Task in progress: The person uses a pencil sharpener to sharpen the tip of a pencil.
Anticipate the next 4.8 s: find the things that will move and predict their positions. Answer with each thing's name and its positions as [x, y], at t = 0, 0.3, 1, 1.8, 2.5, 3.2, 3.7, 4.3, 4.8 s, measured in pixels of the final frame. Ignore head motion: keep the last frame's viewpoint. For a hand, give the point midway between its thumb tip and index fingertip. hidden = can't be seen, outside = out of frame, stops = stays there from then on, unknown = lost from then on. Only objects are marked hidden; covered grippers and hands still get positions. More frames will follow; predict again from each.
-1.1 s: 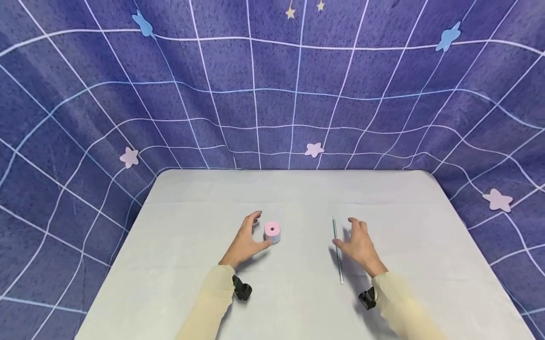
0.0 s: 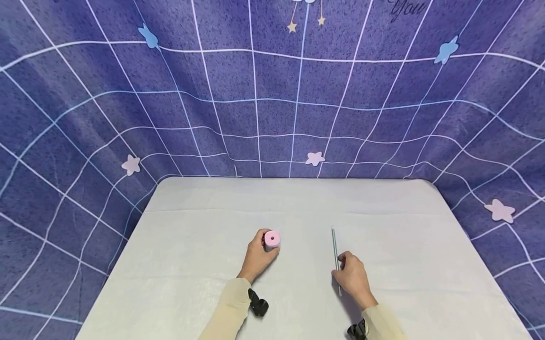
pink and blue pencil sharpener: [272, 241] [271, 241] [261, 233] [265, 219] [278, 225] [272, 227] [271, 230] [276, 241] [266, 233]
teal pencil: [336, 261] [336, 262] [343, 240] [321, 225] [309, 227] [306, 227] [305, 230] [309, 243] [302, 233]
left hand: [270, 241] [270, 241] [257, 234] [258, 218] [272, 222] [272, 227] [271, 229] [274, 240] [266, 233]
right hand: [332, 267] [334, 268] [347, 253] [333, 229] [317, 228] [311, 225] [311, 228] [309, 243] [309, 232]

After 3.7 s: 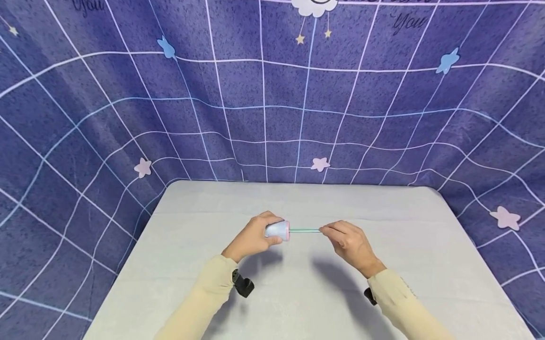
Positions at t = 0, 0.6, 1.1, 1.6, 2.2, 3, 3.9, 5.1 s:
pink and blue pencil sharpener: [278, 230] [283, 242] [273, 234] [267, 237] [278, 240] [269, 232] [275, 231] [271, 237]
teal pencil: [311, 230] [315, 245] [308, 234] stops
left hand: [278, 231] [281, 242] [273, 234] [270, 234] [276, 240] [270, 233] [272, 231] [270, 238]
right hand: [317, 230] [314, 245] [315, 234] [314, 234] [317, 247] [316, 230] [313, 237] [311, 244]

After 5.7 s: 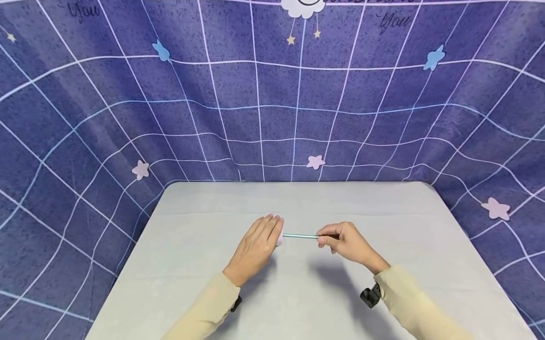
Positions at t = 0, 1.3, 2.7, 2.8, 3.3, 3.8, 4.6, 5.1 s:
left hand: [274, 228] [276, 229] [275, 235] [274, 234] [272, 228] [272, 235] [276, 234] [273, 241]
right hand: [311, 240] [310, 244] [311, 230] [308, 234] [303, 231] [308, 228] [307, 248] [307, 244]

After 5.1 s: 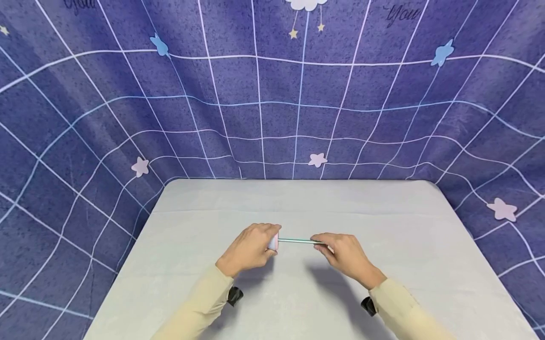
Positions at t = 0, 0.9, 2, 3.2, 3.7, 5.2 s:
pink and blue pencil sharpener: [271, 241] [274, 243] [268, 237] [278, 250] [274, 242] hidden
right hand: [308, 244] [310, 241] [310, 238] [311, 254] [311, 239] [304, 248]

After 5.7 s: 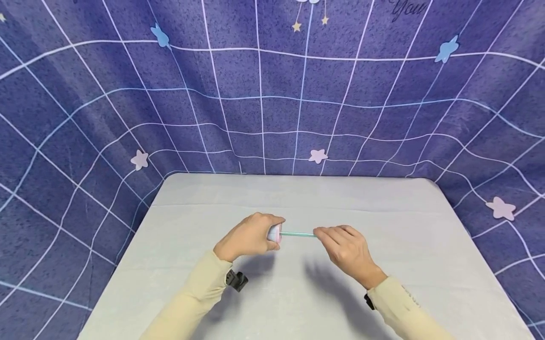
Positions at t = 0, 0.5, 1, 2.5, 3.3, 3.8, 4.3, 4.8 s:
pink and blue pencil sharpener: [272, 233] [273, 236] [271, 243] [271, 241] [277, 241] [282, 251] [277, 231] [274, 237]
teal pencil: [305, 235] [305, 237] [303, 243] [304, 243] [308, 241] [311, 250] [309, 230] [306, 238]
left hand: [276, 237] [276, 245] [274, 245] [277, 247] [281, 240] [285, 247] [281, 230] [279, 240]
right hand: [312, 231] [312, 233] [305, 249] [313, 239] [309, 246] [311, 251] [317, 230] [311, 234]

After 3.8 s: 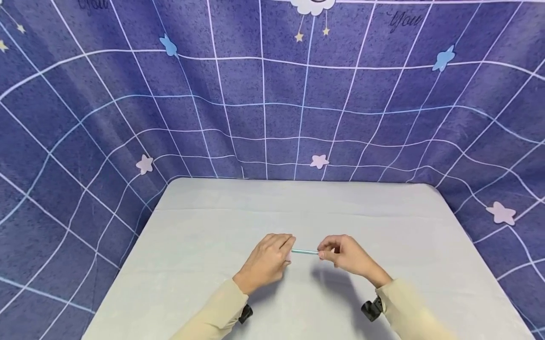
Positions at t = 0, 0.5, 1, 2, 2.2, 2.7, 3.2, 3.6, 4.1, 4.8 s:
pink and blue pencil sharpener: [284, 253] [280, 234] [276, 239] [277, 240] [277, 236] [273, 236] [274, 236] [274, 237] [273, 231] [269, 233]
teal pencil: [313, 253] [311, 233] [308, 240] [307, 240] [307, 236] [304, 235] [307, 232] [304, 236] [302, 229] [301, 234]
left hand: [287, 249] [283, 232] [282, 243] [279, 237] [279, 234] [278, 234] [278, 229] [276, 234] [276, 228] [273, 241]
right hand: [313, 254] [319, 232] [313, 236] [308, 246] [312, 237] [315, 234] [314, 233] [309, 238] [313, 227] [311, 231]

